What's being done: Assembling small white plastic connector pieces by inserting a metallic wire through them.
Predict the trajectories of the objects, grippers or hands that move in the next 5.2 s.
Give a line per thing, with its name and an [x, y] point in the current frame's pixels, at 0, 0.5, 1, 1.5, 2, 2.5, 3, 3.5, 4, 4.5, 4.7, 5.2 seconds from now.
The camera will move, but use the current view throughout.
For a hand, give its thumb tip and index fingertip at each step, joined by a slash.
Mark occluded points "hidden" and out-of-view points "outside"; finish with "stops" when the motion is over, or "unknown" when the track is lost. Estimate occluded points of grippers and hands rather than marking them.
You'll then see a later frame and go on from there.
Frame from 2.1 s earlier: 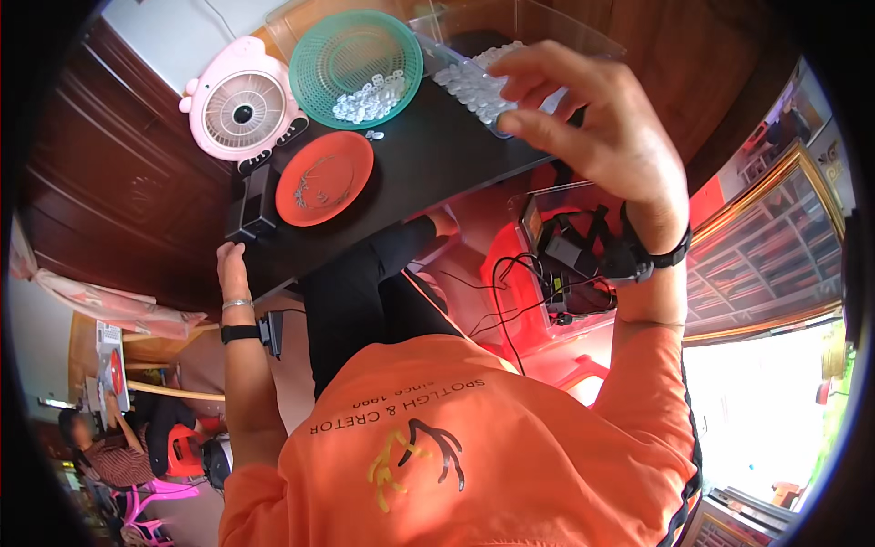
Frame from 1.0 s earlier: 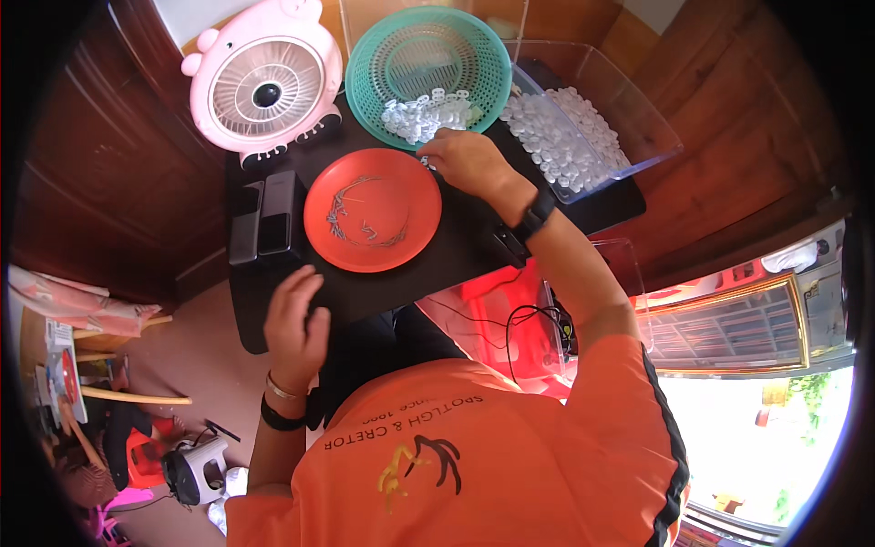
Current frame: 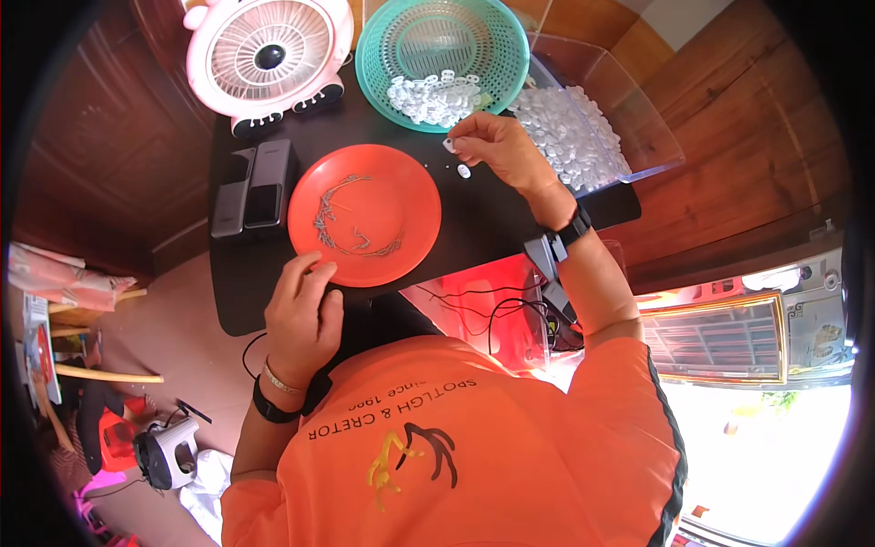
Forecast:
white plastic connector piece: [450, 145] [351, 279] [301, 286] [301, 284] [301, 283] [301, 284] [318, 259] [339, 253] [342, 258] [345, 270] [346, 275] [333, 273]
short metal wire: hidden hidden hidden hidden hidden hidden [370, 219] [346, 243] [350, 252] [350, 265] [347, 265] [340, 266]
left hand: [330, 290]/[329, 267] [353, 288]/[350, 292] [297, 290]/[309, 299] [297, 287]/[308, 295] [297, 286]/[308, 294] [295, 287]/[308, 295] [315, 260]/[328, 273] [333, 255]/[344, 269] [341, 261]/[345, 278] [344, 273]/[343, 293] [347, 280]/[341, 301] [329, 272]/[338, 291]
right hand: [456, 144]/[451, 140] [365, 279]/[360, 276] [378, 209]/[374, 205] [364, 232]/[367, 230] [361, 233]/[364, 234] [358, 228]/[352, 225] [376, 222]/[372, 216] [357, 237]/[355, 245] [358, 251]/[362, 254] [357, 264]/[368, 263] [357, 270]/[365, 270] [470, 159]/[475, 155]

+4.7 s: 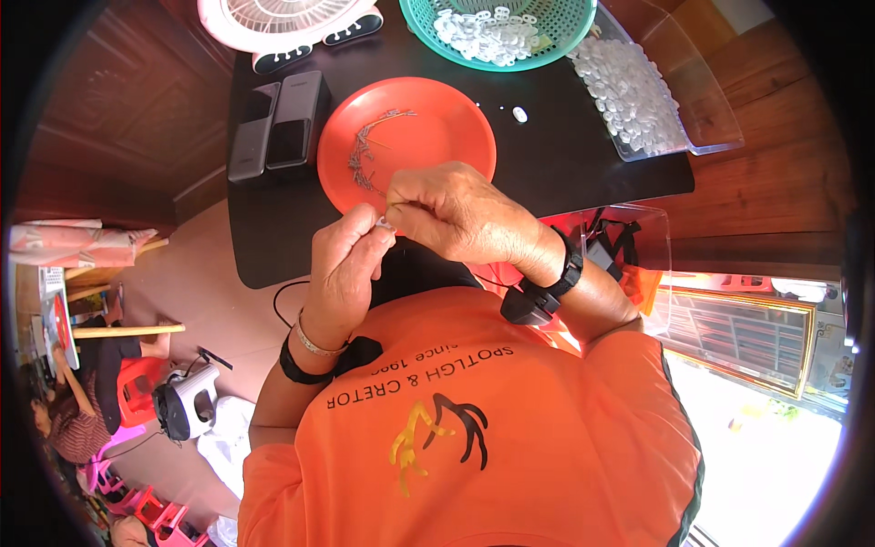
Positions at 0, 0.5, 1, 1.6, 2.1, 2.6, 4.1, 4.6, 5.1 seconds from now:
white plastic connector piece: [384, 223] [368, 220] [370, 208] [382, 211] [364, 203] [369, 207] [388, 218] [381, 214] [386, 222]
white plastic connector cap: [520, 115] [519, 115] [498, 113] [392, 183] [384, 185] [381, 189] [386, 206] [383, 203] [383, 211]
short metal wire: [385, 212] [376, 212] [377, 200] [389, 204] [370, 195] [375, 200] hidden hidden hidden
left hand: [384, 228]/[376, 252] [364, 219]/[373, 240] [364, 208]/[374, 228] [371, 212]/[385, 228] [357, 207]/[371, 222] [365, 212]/[371, 232] [384, 222]/[392, 239] [379, 214]/[387, 234] [377, 218]/[387, 236]
right hand: [397, 218]/[407, 218] [525, 103]/[530, 99] [505, 116]/[495, 109] [402, 183]/[383, 167] [399, 186]/[399, 176] [398, 191]/[392, 180] [401, 209]/[395, 202] stops

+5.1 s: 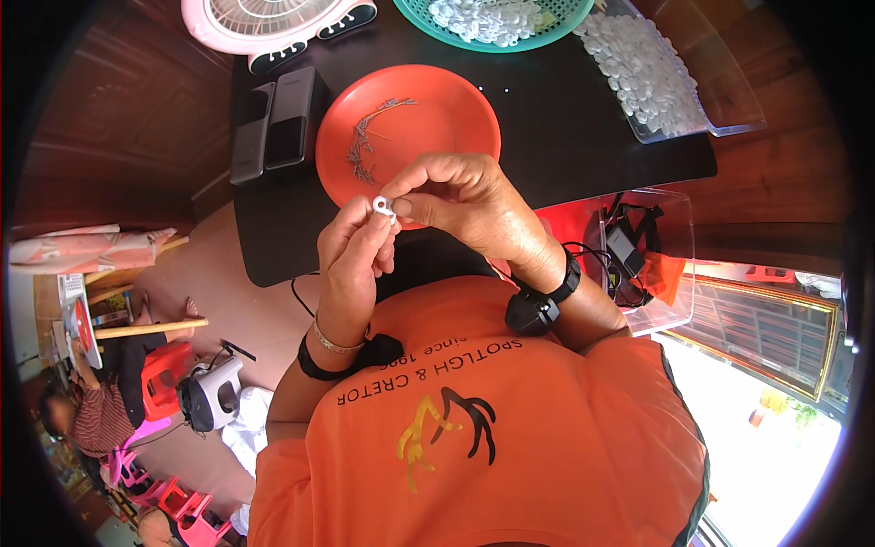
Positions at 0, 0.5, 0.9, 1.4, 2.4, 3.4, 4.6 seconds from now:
white plastic connector piece: [387, 216] [382, 219] [378, 229] [382, 229] [407, 215] hidden hidden
white plastic connector cap: [381, 205] [382, 208] [379, 221] [382, 219] [404, 208] hidden hidden
handful of white plastic pieces: hidden hidden hidden hidden hidden [486, 26] [498, 67]
left hand: [377, 212]/[389, 230] [369, 207]/[384, 228] [354, 219]/[371, 237] [357, 217]/[376, 231] [344, 221]/[363, 242] [336, 239]/[353, 252] [359, 224]/[372, 223]
right hand: [400, 206]/[389, 200] [382, 239]/[378, 201] [382, 244]/[370, 213] [380, 246]/[371, 209] [406, 228]/[408, 190] [470, 6]/outside [514, 79]/[511, 73]

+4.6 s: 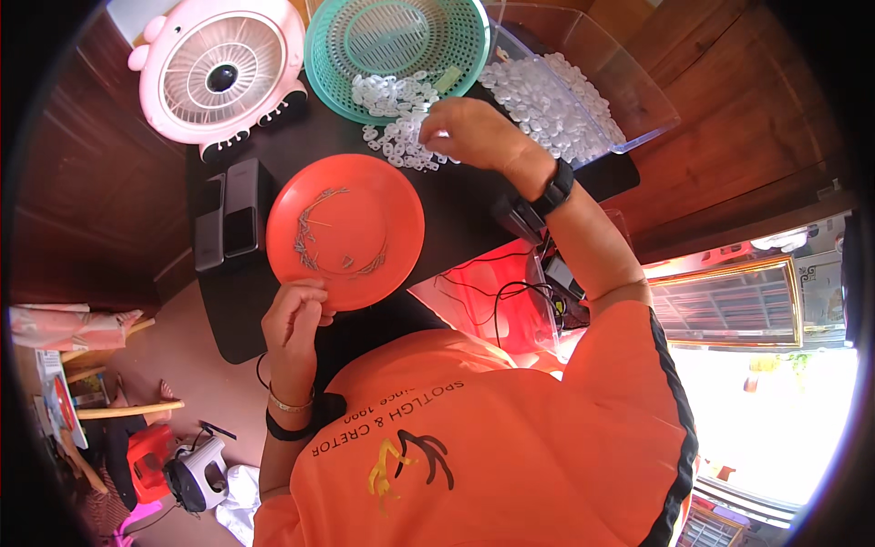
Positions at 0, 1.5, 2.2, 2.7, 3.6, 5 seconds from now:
white plastic connector piece: hidden [339, 275] [352, 300] [338, 301] [293, 311] [334, 278]
left hand: [312, 299]/[324, 298] [331, 275]/[340, 289] [352, 306]/[353, 318] [339, 306]/[350, 313] [290, 311]/[304, 324] [333, 279]/[340, 295]
right hand: [432, 144]/[430, 139] [359, 297]/[346, 271] [373, 299]/[371, 294] [364, 314]/[352, 301] [347, 249]/[347, 247] [344, 263]/[343, 270]

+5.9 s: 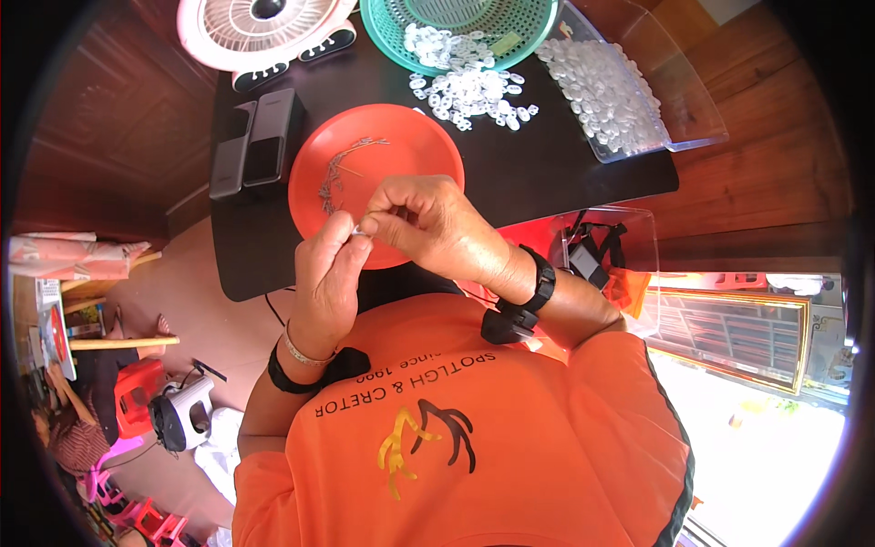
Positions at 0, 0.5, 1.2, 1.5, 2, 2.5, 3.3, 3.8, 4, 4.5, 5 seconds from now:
short metal wire: [362, 227] [359, 225] [362, 223] [375, 212] [356, 228] [362, 216] hidden hidden hidden hidden hidden
white plastic connector cap: hidden hidden [495, 96] [416, 168] [365, 221] [370, 197] [362, 217] [360, 218] [364, 226] [365, 235] hidden
left hand: [359, 236]/[362, 249] [350, 236]/[357, 255] [354, 234]/[362, 253] [361, 222]/[374, 239] [339, 234]/[358, 249] [352, 226]/[360, 245] [351, 232]/[358, 250] [350, 230]/[364, 242] [352, 229]/[370, 238] [343, 225]/[368, 231] [331, 227]/[355, 252]
right hand: [371, 222]/[375, 225] [503, 99]/[506, 85] [502, 98]/[495, 89] [434, 161]/[419, 148] [378, 220]/[361, 207] [382, 195]/[365, 187] [376, 219]/[361, 206] [373, 246]/[355, 214] [373, 251]/[357, 216] [365, 255]/[356, 217] [356, 260]/[357, 235]

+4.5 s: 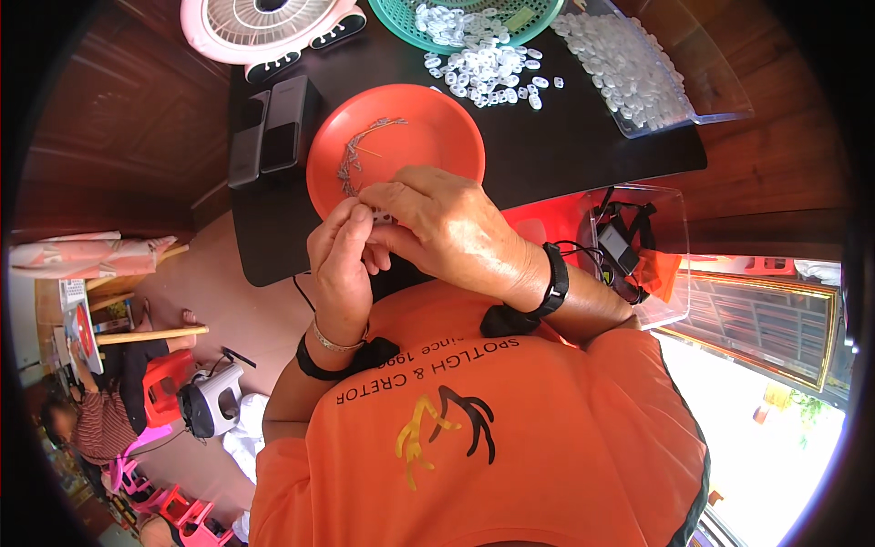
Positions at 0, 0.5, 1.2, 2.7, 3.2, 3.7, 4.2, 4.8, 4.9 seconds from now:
white plastic connector piece: hidden hidden hidden hidden hidden [400, 192] [384, 218] [370, 241] [369, 242]
left hand: [360, 205]/[387, 211] [347, 208]/[373, 233] [343, 215]/[373, 221] [368, 223]/[393, 232] [370, 221]/[393, 231] [393, 199]/[398, 208] [362, 235]/[366, 241] [370, 248]/[375, 263] [369, 247]/[376, 260]
right hand: [384, 235]/[372, 197] [374, 240]/[374, 215] [637, 5]/outside [503, 95]/[502, 89] [500, 95]/[505, 87] [405, 183]/[404, 178] [354, 220]/[343, 216] [392, 154]/[377, 151] [414, 147]/[401, 144]

